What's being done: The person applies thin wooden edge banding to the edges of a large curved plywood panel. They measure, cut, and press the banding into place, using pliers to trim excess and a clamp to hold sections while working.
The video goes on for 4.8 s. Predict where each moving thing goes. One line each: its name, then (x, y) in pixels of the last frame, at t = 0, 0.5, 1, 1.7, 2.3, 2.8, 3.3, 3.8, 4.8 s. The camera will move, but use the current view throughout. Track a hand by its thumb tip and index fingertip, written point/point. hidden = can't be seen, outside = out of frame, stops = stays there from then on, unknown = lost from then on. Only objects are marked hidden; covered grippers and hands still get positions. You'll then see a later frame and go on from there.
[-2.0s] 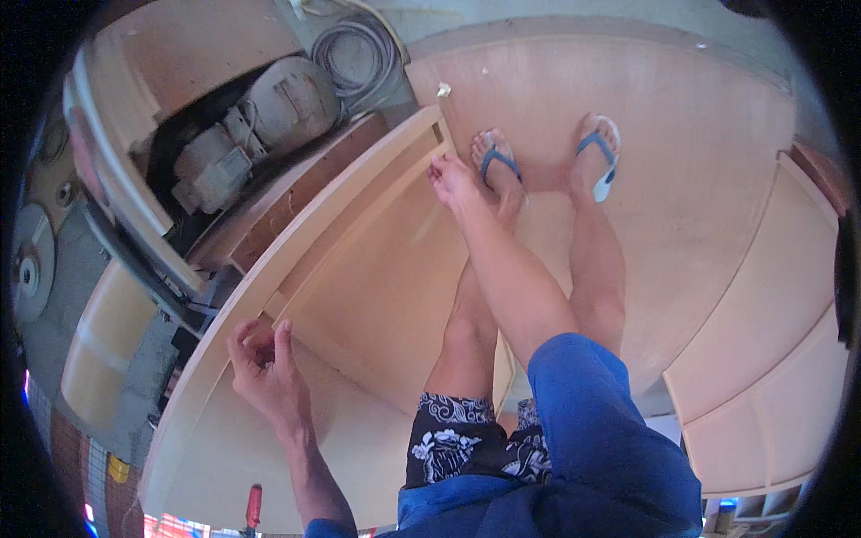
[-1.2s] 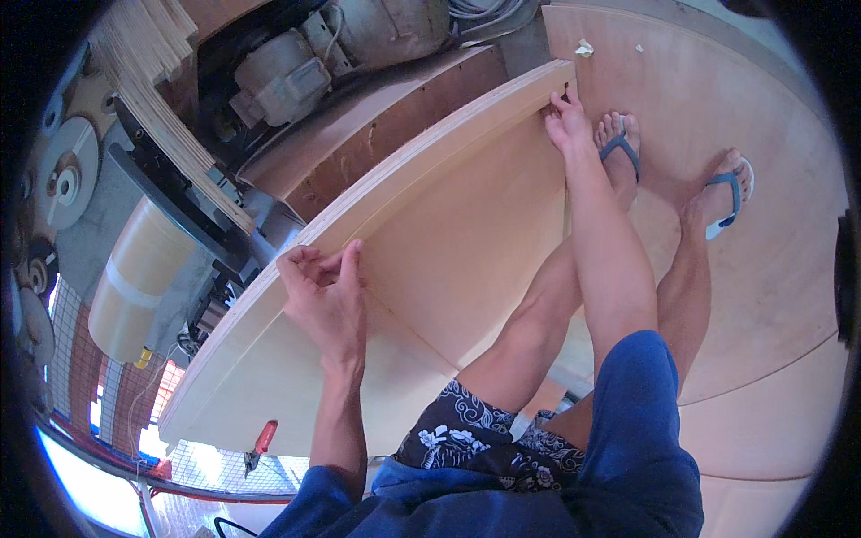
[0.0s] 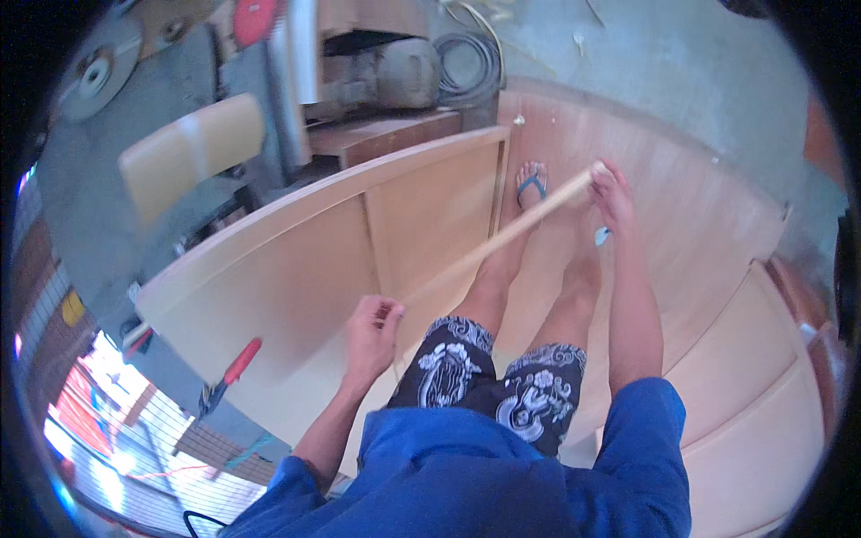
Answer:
thin wooden edge banding strip: (498, 239) (477, 353) (343, 389) (378, 484) (362, 513) (323, 474) (296, 476) (270, 472) (284, 459)
red and black handled snips: (223, 383) (223, 383) (223, 383) (223, 383) (223, 383) (223, 383) (129, 297) (185, 473) (283, 489)
left hand: (395, 306)/(393, 308) (338, 352)/(343, 343) (297, 430)/(289, 417) (428, 485)/(427, 480) (432, 482)/(427, 478) (301, 460)/(307, 457) (264, 450)/(266, 443) (243, 459)/(244, 451) (281, 460)/(287, 457)
right hand: (594, 175)/(598, 163) (664, 344)/(669, 339) (564, 280)/(568, 257) (336, 520)/(319, 513) (343, 505)/(327, 498) (255, 318)/(229, 293) (156, 229)/(157, 211) (157, 444)/(172, 401) (315, 495)/(318, 456)

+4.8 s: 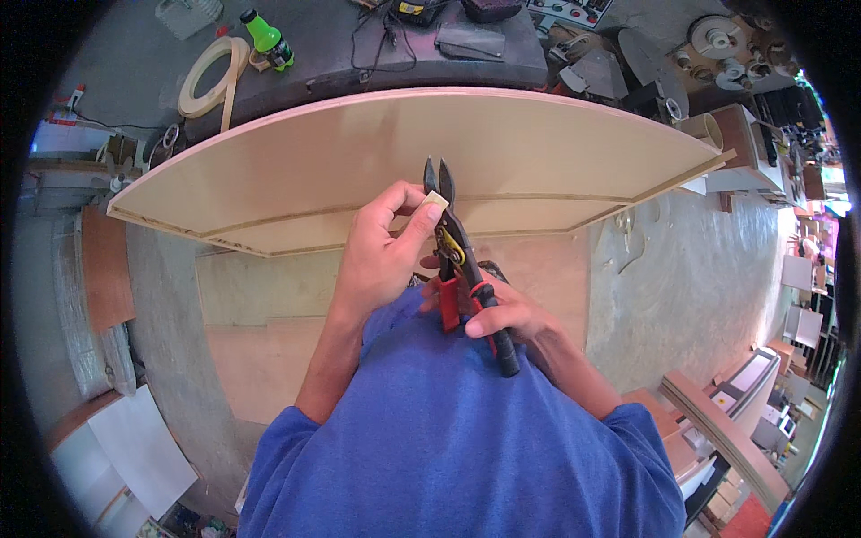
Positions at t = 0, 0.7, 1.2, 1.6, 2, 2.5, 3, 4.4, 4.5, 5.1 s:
thin wooden edge banding strip: (432, 204) (341, 254) (337, 269) (339, 273) (347, 272) (360, 238) (360, 306) (373, 435) (357, 421) (399, 136)
red and black handled snips: (460, 262) (419, 323) (419, 327) (425, 327) (435, 321) (460, 302) (459, 308) (344, 37) (338, 38) (337, 39)
left hand: (435, 202)/(435, 210) (365, 249)/(360, 254) (364, 261)/(362, 255) (367, 262)/(363, 266) (379, 257)/(373, 264) (371, 242)/(372, 239) (363, 240)/(354, 219) (334, 416)/(332, 416) (309, 403)/(305, 400) (368, 122)/(366, 106)
right hand: (470, 330)/(426, 260) (469, 385)/(424, 290) (463, 386)/(428, 296) (460, 385)/(431, 298) (457, 382)/(439, 311) (479, 360)/(458, 311) (483, 361)/(461, 328) (324, 53)/(349, 24) (319, 54)/(344, 24) (452, 252)/(425, 261)

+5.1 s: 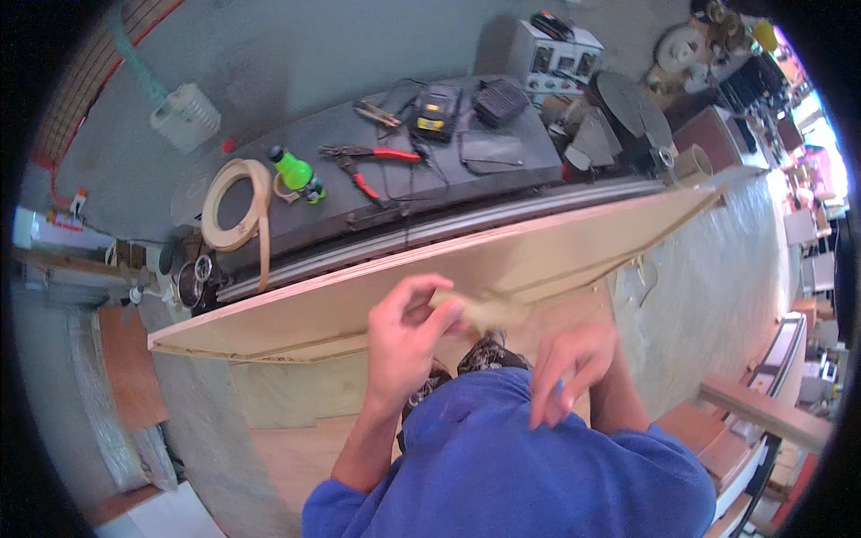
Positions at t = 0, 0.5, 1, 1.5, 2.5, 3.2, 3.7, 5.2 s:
thin wooden edge banding strip: (487, 312) (650, 222) (552, 80) (513, 91) (529, 96) (544, 92) (680, 154) (741, 321)
left hand: (457, 302)/(448, 282) (607, 213)/(591, 191) (488, 168)/(482, 153) (490, 163)/(484, 153) (489, 160)/(479, 150) (482, 160)/(474, 154) (615, 175)/(605, 141) (724, 298)/(730, 282)
right hand: (559, 412)/(532, 413) (613, 212)/(604, 206) (507, 146)/(503, 141) (500, 145)/(500, 143) (502, 145)/(502, 142) (517, 134)/(522, 140) (655, 142)/(627, 142) (732, 298)/(726, 277)

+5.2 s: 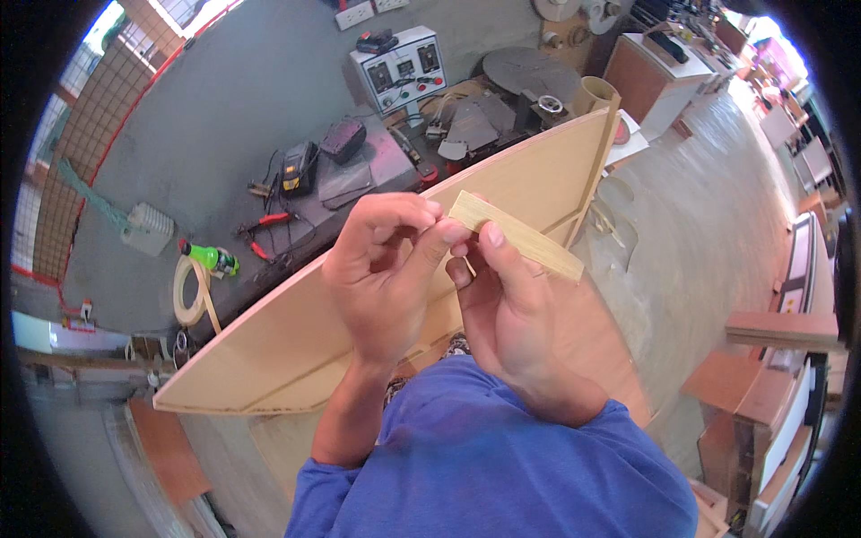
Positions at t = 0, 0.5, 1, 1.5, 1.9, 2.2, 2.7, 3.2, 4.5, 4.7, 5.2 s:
thin wooden edge banding strip: (541, 247) (491, 290) (328, 517) outside (304, 514) (261, 484) (183, 462) (141, 444) (192, 400) (196, 393) (202, 391)
left hand: (453, 230)/(434, 206) (418, 285)/(398, 258) (302, 515)/(304, 508) outside outside (266, 527)/(264, 524) (217, 484)/(216, 481) (181, 436)/(179, 434) (179, 399)/(176, 392) (183, 393)/(178, 384) (185, 389)/(183, 379)
right hand: (497, 221)/(466, 200) (457, 275)/(425, 265) (383, 519)/(381, 510) outside outside/(305, 536) (276, 510)/(269, 504) (213, 450)/(212, 446) (128, 418)/(133, 417) (241, 401)/(244, 402) stops

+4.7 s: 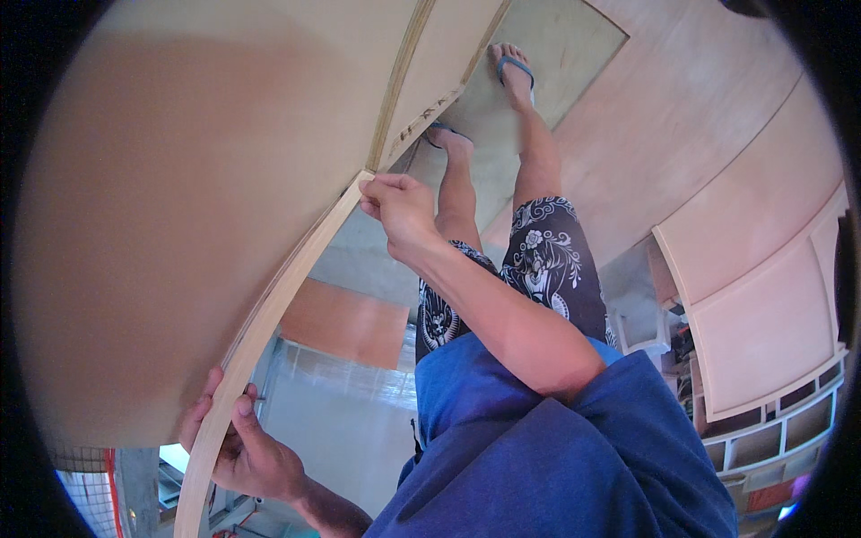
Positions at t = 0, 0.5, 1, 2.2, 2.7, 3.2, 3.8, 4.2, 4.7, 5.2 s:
thin wooden edge banding strip: (262, 323) (265, 301) (265, 295) (270, 305) (272, 310) (266, 320) (264, 329) (254, 314) (259, 344) (254, 360)
left hand: (231, 397)/(203, 392) (219, 380)/(191, 366) (214, 378)/(188, 364) (219, 390)/(191, 379) (221, 401)/(189, 389) (215, 419)/(185, 402) (203, 454)/(175, 432) (181, 447)/(161, 418) (188, 479)/(190, 468) (191, 485)/(195, 488)
right hand: (363, 183)/(371, 180) (370, 175)/(375, 176) (369, 177)/(374, 175) (365, 188)/(374, 183) (380, 184)/(382, 182) (377, 180)/(382, 184) (374, 169)/(373, 177) (367, 163)/(370, 168) (359, 187)/(362, 194) (363, 188)/(367, 190)

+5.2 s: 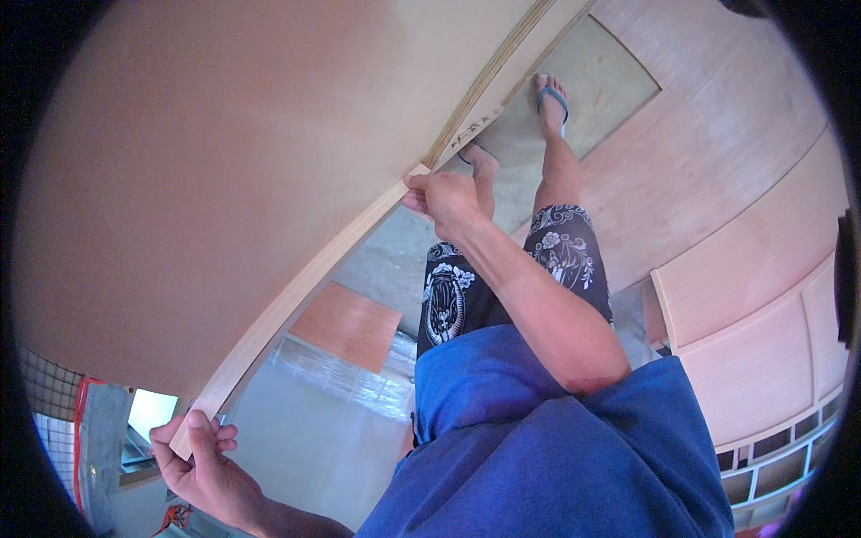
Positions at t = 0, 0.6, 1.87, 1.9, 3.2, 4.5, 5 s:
thin wooden edge banding strip: (291, 296) (290, 297) (298, 455) (297, 455) (336, 473) outside outside
left hand: (186, 411)/(187, 418) (200, 407)/(197, 416) (296, 502)/(253, 490) (297, 503)/(255, 491) (353, 506)/(303, 509) outside outside
right hand: (408, 177)/(411, 180) (389, 191)/(393, 200) (392, 281)/(393, 267) (392, 284)/(392, 266) (371, 449)/(350, 453) outside outside

